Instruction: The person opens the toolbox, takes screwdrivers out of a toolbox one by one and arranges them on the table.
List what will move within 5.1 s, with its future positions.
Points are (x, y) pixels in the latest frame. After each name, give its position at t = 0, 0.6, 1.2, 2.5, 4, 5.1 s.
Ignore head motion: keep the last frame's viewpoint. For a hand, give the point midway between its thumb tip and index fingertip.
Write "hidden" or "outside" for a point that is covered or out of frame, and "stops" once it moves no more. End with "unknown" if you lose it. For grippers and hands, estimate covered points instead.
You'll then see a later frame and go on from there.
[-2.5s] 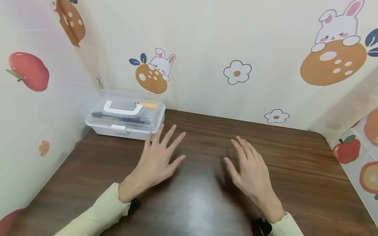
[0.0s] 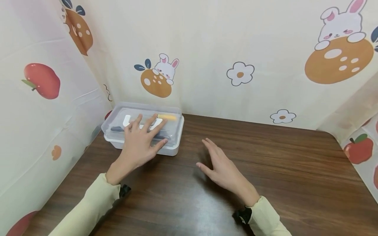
clear and white plastic toolbox: (144, 130) (156, 138) (164, 142) (165, 143) (193, 160) (210, 175)
left hand: (166, 131) (182, 141) (190, 146) (146, 114) (161, 154) (184, 201)
right hand: (200, 152) (198, 157) (199, 154) (200, 153) (229, 144) (233, 136)

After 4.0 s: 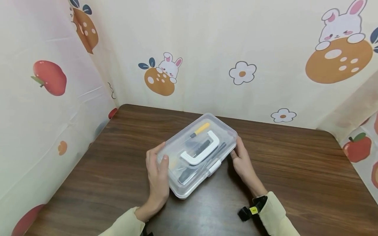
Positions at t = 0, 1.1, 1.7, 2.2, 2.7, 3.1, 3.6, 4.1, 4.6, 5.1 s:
clear and white plastic toolbox: (197, 156) (212, 170) (215, 172) stops
left hand: (165, 150) (187, 194) (190, 145) (205, 125) (206, 128) stops
right hand: (230, 142) (235, 133) (233, 134) (235, 134) (240, 157) (239, 171) (238, 174) (237, 175) (240, 176) (246, 173)

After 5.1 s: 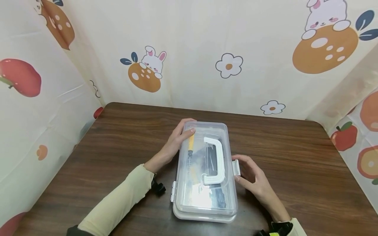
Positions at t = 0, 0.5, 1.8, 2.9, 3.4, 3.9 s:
clear and white plastic toolbox: (205, 171) (205, 171) (202, 168) (199, 169) (197, 171) (195, 172)
left hand: (195, 126) (194, 126) (187, 123) (206, 117) (214, 119) (207, 117)
right hand: (235, 168) (236, 170) (236, 159) (230, 154) (228, 157) (227, 151)

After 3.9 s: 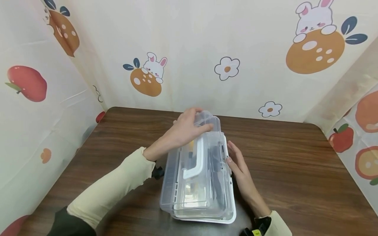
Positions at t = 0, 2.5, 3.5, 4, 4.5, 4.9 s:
clear and white plastic toolbox: (198, 170) (176, 174) stops
left hand: (208, 117) (141, 133) (143, 134) stops
right hand: (229, 150) (225, 154) (212, 148) (164, 154) (156, 167) (157, 190)

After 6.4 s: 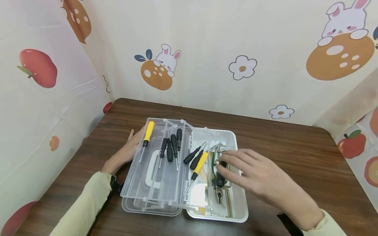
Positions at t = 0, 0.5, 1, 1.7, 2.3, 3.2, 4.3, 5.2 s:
large black screwdriver: (223, 170) (269, 174) (270, 180) (263, 182) stops
yellow-handled screwdriver: (196, 172) (196, 172) (196, 172) (196, 172) (196, 172) (193, 172) (266, 158) (261, 163)
right hand: (226, 170) (268, 179) (270, 189) (262, 176) (207, 168) (199, 172) (267, 160) (261, 165)

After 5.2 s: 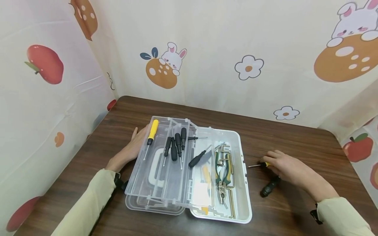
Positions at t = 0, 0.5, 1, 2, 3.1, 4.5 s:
small black screwdriver: (199, 157) (199, 157) (199, 157) (195, 159) (260, 165) (259, 164)
right hand: (265, 166) (260, 156) (220, 150) (197, 162) (262, 167) (249, 165)

